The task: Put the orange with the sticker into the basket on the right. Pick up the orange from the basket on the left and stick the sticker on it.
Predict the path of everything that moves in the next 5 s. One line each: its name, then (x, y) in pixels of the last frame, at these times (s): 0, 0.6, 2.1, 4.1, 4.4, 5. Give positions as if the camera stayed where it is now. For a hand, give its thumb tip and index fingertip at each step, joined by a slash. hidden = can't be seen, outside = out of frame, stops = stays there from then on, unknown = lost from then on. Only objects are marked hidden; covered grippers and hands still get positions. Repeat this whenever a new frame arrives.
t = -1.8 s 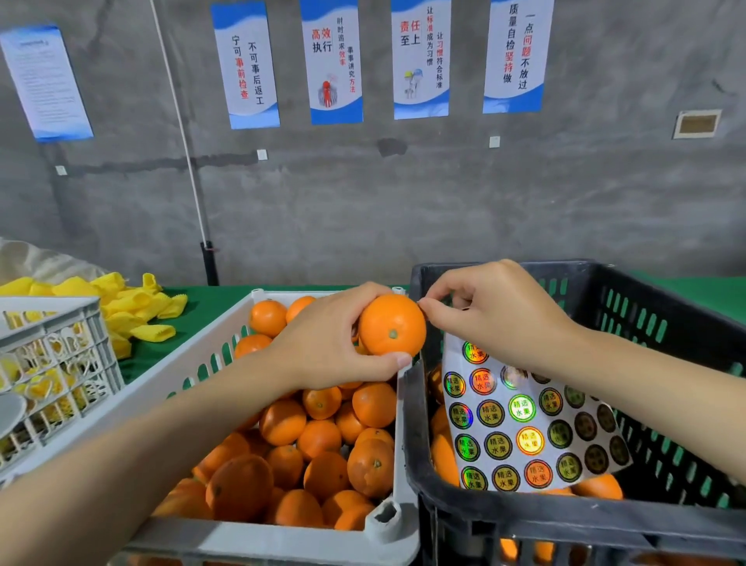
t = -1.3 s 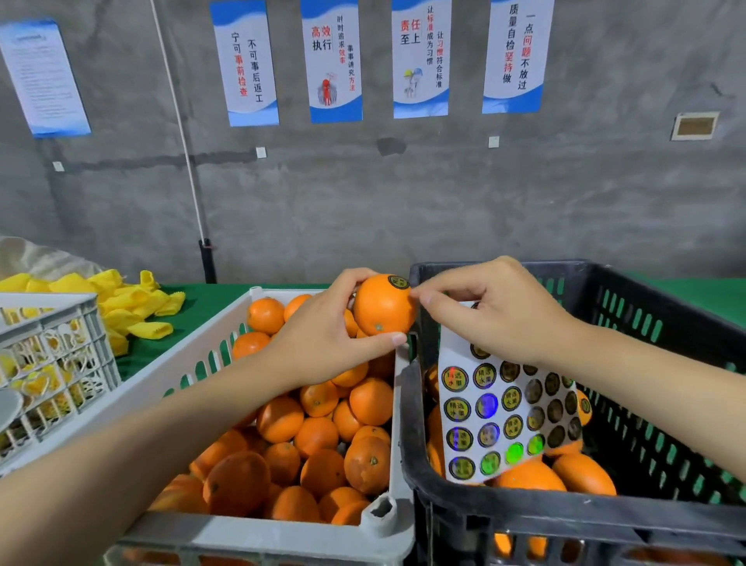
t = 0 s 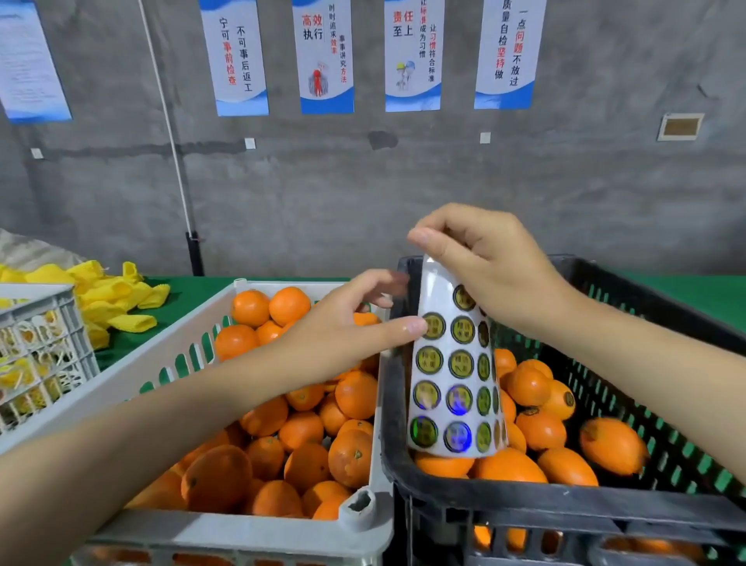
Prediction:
sheet of round stickers: (455, 368) (407, 357) (427, 355) (492, 392) (488, 381) (499, 393)
orange: hidden hidden hidden (348, 349) (360, 307) (377, 308)
left hand: (420, 324)/(420, 290) (375, 310)/(379, 312) (391, 323)/(385, 267) (359, 347)/(353, 336) (367, 329)/(370, 279) (392, 331)/(388, 268)
right hand: (416, 230)/(412, 243) (394, 285)/(399, 287) (423, 261)/(420, 278) (406, 279)/(401, 291) (410, 269)/(410, 279) (396, 288)/(383, 292)

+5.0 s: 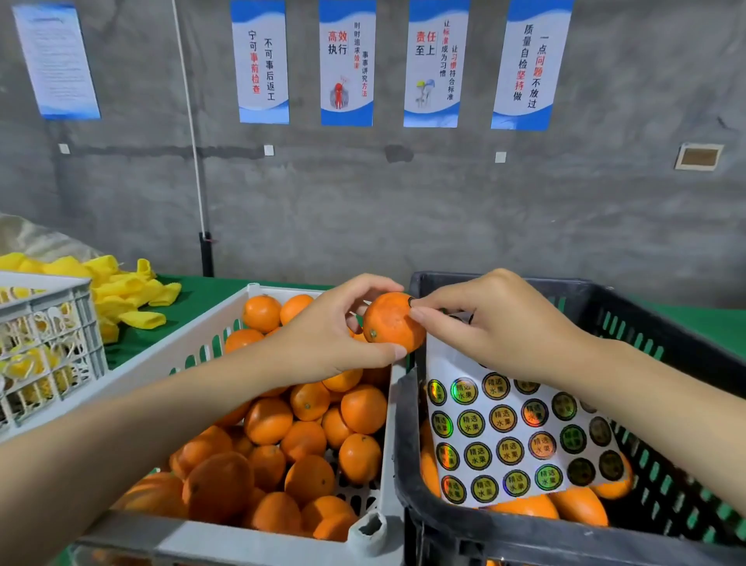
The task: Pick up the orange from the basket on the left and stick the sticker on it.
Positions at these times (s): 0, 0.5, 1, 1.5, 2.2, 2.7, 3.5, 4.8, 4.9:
sheet of round stickers: (515, 420) (511, 420) (566, 366) (486, 380) (439, 360) (458, 359) (452, 394) (461, 411) (480, 422)
orange: (393, 323) (394, 320) (457, 378) (451, 467) stops
left hand: (407, 348)/(406, 284) (407, 342)/(401, 284) (461, 370)/(467, 344) (428, 313)/(419, 289) (414, 326)/(412, 297) (413, 330)/(436, 319) (400, 331)/(428, 341) (428, 326)/(415, 357) (422, 315)/(420, 353)
right hand: (415, 305)/(400, 308) (425, 308)/(405, 314) (511, 243)/(495, 239) (445, 261)/(428, 262) (423, 300)/(413, 293) (413, 316)/(403, 299) (417, 320)/(413, 332) (425, 275)/(411, 279) (419, 283)/(410, 291)

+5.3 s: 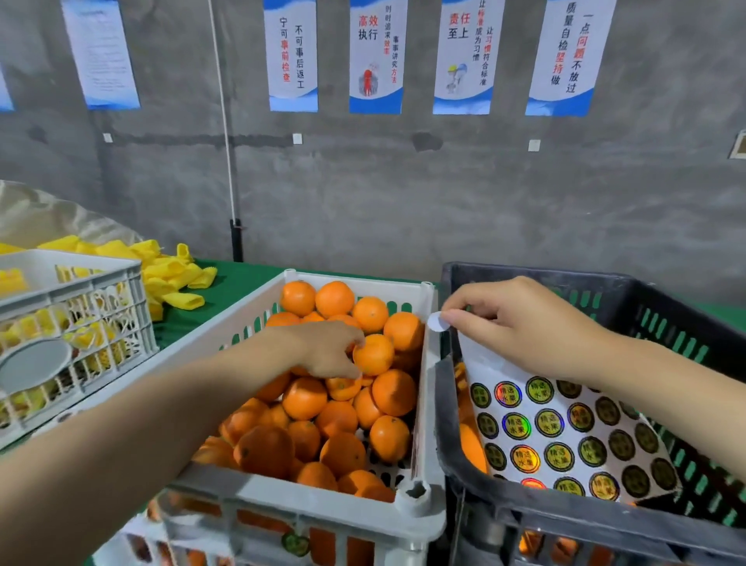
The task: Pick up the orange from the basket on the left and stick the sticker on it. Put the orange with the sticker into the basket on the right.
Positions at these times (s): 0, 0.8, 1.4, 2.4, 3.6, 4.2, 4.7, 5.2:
sheet of round stickers: (554, 432) (569, 432) (576, 400) (587, 404) (537, 406) (454, 320) (455, 309) (469, 320)
orange: (373, 354) (374, 354) (428, 323) (421, 304) hidden (517, 383) stops
left hand: (360, 373)/(363, 346) (369, 369)/(386, 332) (442, 349)/(430, 288) (440, 318)/(423, 278) (493, 366)/(496, 337) (429, 263)/(451, 299) (430, 272)/(455, 302) (434, 273)/(459, 305)
right hand: (444, 311)/(437, 323) (440, 321)/(438, 334) (471, 284)/(476, 292) (456, 312)/(434, 315) (479, 252)/(445, 276) (440, 317)/(432, 276) (446, 292)/(435, 276) (447, 290)/(445, 284)

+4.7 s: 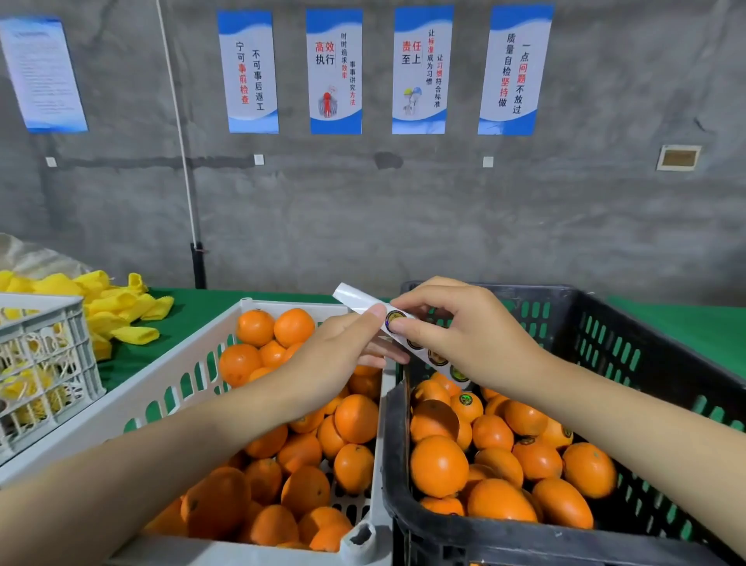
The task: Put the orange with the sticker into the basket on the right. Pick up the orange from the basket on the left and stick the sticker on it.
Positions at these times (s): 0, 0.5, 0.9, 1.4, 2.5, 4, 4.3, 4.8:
sheet of round stickers: (406, 336) (419, 346) (412, 337) (461, 425) (502, 445) (521, 438) (526, 387) (495, 388)
orange: (357, 418) (357, 418) (357, 418) (357, 418) (364, 419) (394, 337) (409, 317) (462, 481)
left hand: (379, 301)/(407, 328) (381, 302)/(411, 331) (384, 300)/(403, 330) (427, 360)/(447, 381) (364, 430)/(361, 405) (408, 368)/(400, 299) (417, 314)/(408, 289) (442, 365)/(428, 329)
right hand: (394, 320)/(384, 304) (395, 319)/(394, 311) (403, 315)/(397, 314) (406, 284)/(408, 293) (389, 330)/(396, 337) (404, 331)/(426, 325) (455, 270)/(466, 278) (434, 282)/(430, 289)

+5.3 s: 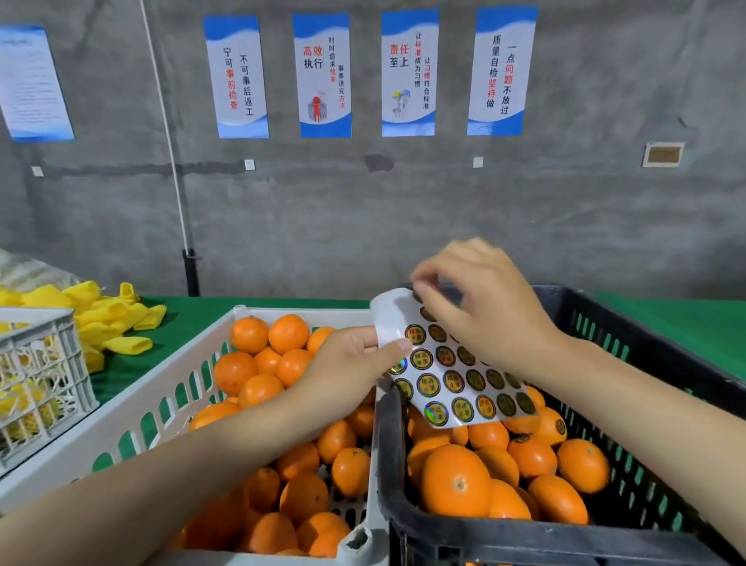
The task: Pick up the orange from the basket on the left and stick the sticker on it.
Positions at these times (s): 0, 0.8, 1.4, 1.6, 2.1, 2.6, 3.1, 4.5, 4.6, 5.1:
sheet of round stickers: (449, 368) (408, 361) (399, 360) (397, 360) (399, 352) (458, 394) (508, 438) (509, 426) (506, 428) (488, 421)
orange: (295, 366) (295, 366) (295, 366) (295, 366) (295, 366) (295, 366) (301, 373) (390, 324) (387, 325) (393, 331)
left hand: (404, 340)/(417, 347) (382, 329)/(405, 327) (385, 327)/(403, 332) (384, 327)/(400, 335) (383, 320)/(400, 327) (420, 342)/(440, 352) (306, 368)/(305, 353) (398, 340)/(390, 282) (397, 339)/(388, 283) (402, 348)/(395, 290)
right hand: (419, 282)/(413, 278) (402, 324)/(399, 315) (398, 329)/(397, 319) (397, 330)/(399, 320) (407, 315)/(410, 318) (425, 267)/(431, 283) (400, 323)/(408, 344) (417, 308)/(410, 313) (412, 313)/(406, 320) (403, 323)/(418, 295)

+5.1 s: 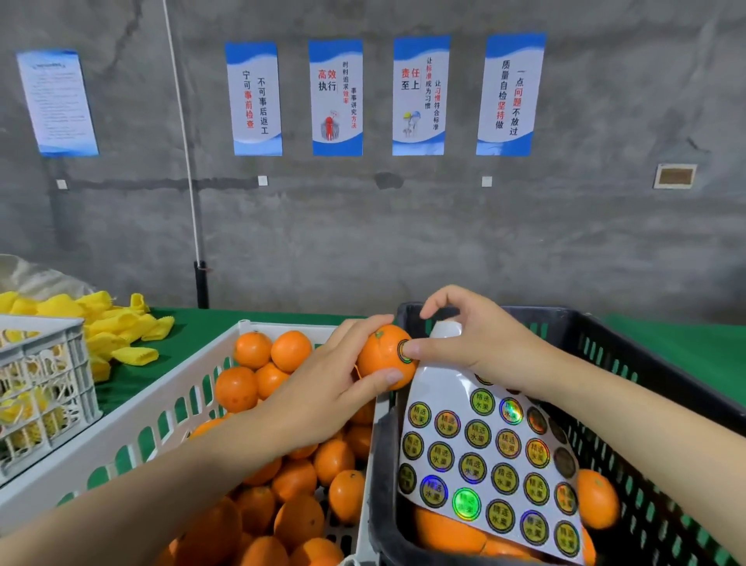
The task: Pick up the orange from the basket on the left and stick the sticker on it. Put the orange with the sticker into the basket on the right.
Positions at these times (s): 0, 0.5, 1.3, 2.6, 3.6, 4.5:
sheet of round stickers: (487, 449) (513, 394) (468, 405) (417, 388) (422, 403) (446, 436)
orange: (387, 356) (427, 380) (568, 487) stops
left hand: (400, 371)/(396, 311) (424, 372)/(434, 339) (418, 383)/(423, 377) (392, 355)/(402, 370) (391, 353)/(410, 339) (409, 347)/(413, 367)
right hand: (402, 345)/(419, 316) (469, 281)/(465, 263) (421, 296)/(410, 264) (392, 358)/(395, 343) (400, 346)/(393, 348) (406, 306)/(406, 326)

